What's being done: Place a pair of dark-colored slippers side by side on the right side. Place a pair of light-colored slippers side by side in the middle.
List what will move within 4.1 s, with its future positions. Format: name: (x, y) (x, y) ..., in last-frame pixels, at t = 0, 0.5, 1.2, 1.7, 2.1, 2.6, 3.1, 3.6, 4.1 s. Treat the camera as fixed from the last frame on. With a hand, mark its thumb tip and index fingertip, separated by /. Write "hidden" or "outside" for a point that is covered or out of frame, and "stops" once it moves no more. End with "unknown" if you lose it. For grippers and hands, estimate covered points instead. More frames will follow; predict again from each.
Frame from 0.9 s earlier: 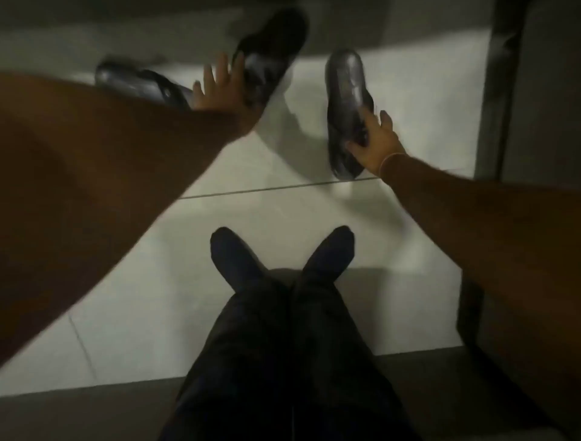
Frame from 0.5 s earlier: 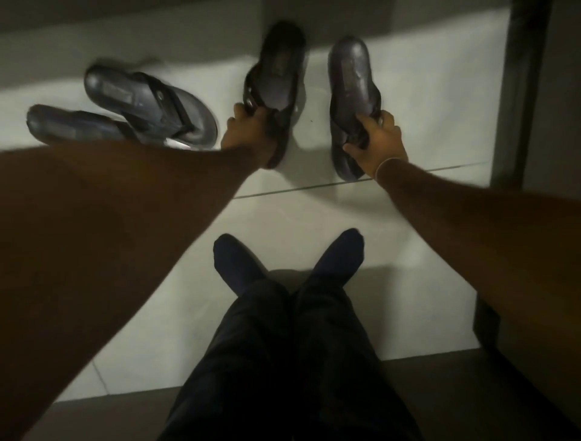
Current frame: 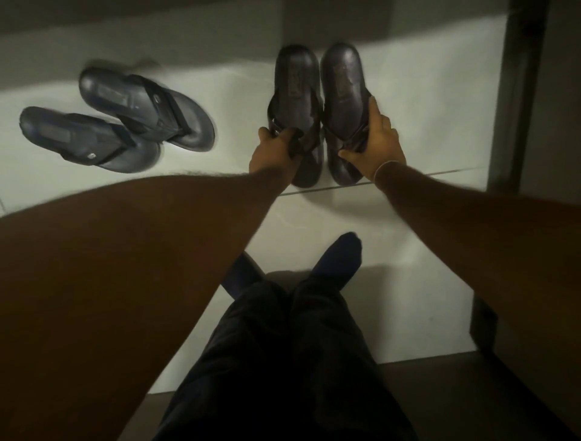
gray-blue slipper: (91, 140) (91, 140) (91, 140) (91, 140) (81, 140) (92, 161) (77, 162) (77, 158) (81, 158)
gray-blue slipper: (147, 108) (147, 108) (147, 108) (147, 108) (142, 112) (153, 117) (123, 140) (128, 148) (131, 148)
left hand: (301, 154)/(299, 132) (303, 160)/(298, 141) (271, 209)/(256, 145) (87, 200)/(16, 154) (80, 166)/(56, 132) (70, 199)/(60, 172) (51, 199)/(38, 163) (67, 209)/(61, 169) (64, 211)/(60, 172)
right hand: (338, 152)/(372, 99) (334, 152)/(370, 105) (347, 147)/(401, 100) (237, 138)/(270, 57) (141, 168)/(141, 116) (130, 149)/(150, 130) (99, 169)/(107, 152) (102, 177)/(105, 122) (105, 176)/(106, 131)

